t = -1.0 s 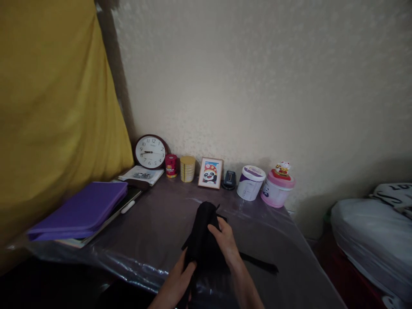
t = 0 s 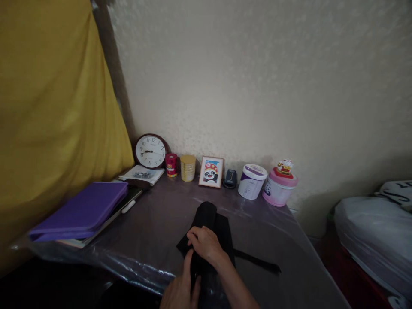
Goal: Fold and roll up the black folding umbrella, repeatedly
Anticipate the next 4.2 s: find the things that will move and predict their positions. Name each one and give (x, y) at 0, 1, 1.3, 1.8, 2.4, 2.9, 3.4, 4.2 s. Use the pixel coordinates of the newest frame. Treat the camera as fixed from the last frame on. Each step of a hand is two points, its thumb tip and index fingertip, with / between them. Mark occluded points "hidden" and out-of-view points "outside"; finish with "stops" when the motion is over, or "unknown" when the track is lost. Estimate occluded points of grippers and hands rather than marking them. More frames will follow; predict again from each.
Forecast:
left hand: (195, 274)/(191, 250) (195, 272)/(190, 241) (195, 266)/(187, 241) (195, 262)/(182, 246) (195, 265)/(184, 244) (195, 271)/(188, 246) stops
right hand: (190, 232)/(187, 242) (203, 212)/(198, 209) (220, 209)/(218, 204) (230, 229)/(229, 228) (224, 228)/(222, 225) (205, 218)/(207, 210) (197, 222)/(199, 215) (194, 231)/(188, 227)

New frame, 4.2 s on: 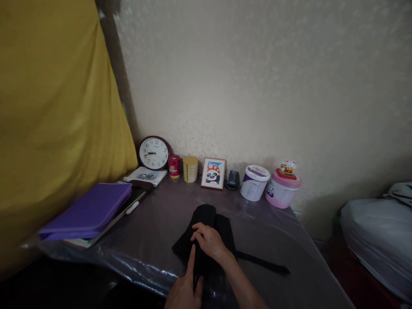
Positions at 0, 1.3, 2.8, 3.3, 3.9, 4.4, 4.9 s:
right hand: (196, 233)/(190, 228) (236, 227)/(232, 223) (208, 220)/(208, 214) (196, 225)/(198, 218) (191, 226)/(190, 222) (196, 250)/(189, 244) (216, 209)/(213, 204)

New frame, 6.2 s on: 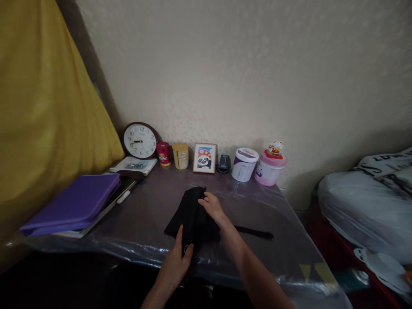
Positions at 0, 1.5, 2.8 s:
left hand: (189, 242)/(180, 226) (191, 247)/(183, 227) (197, 252)/(191, 227)
right hand: (200, 200)/(200, 194) (182, 217)/(177, 215) (190, 206)/(205, 197)

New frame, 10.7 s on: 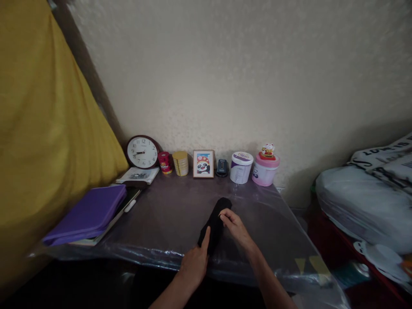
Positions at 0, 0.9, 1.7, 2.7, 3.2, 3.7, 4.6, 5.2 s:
black folding umbrella: (215, 226) (215, 223) (214, 227) (247, 208) (257, 193) (262, 227) (267, 231) (270, 224)
left hand: (204, 254)/(207, 229) (204, 254)/(210, 231) (203, 263)/(204, 232) unknown
right hand: (220, 215)/(219, 219) (211, 219)/(209, 218) (229, 214)/(226, 215) (245, 200)/(239, 196) (254, 198)/(246, 192) (259, 218)/(256, 218) (271, 220)/(267, 221) (279, 223)/(273, 223)

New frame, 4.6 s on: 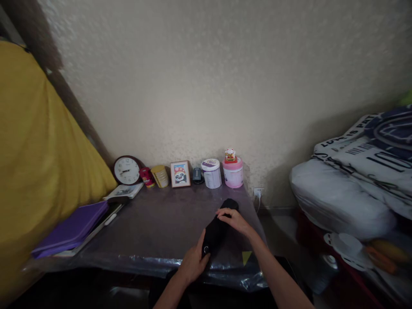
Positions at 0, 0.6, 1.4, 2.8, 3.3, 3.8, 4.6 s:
black folding umbrella: (218, 227) (221, 221) (211, 221) (208, 209) (208, 217) (208, 223) (217, 227)
left hand: (207, 254)/(204, 229) (205, 250)/(205, 226) (196, 237)/(188, 232) (190, 242)/(187, 257) unknown
right hand: (219, 217)/(219, 219) (228, 219)/(223, 220) (241, 230)/(236, 226) unknown

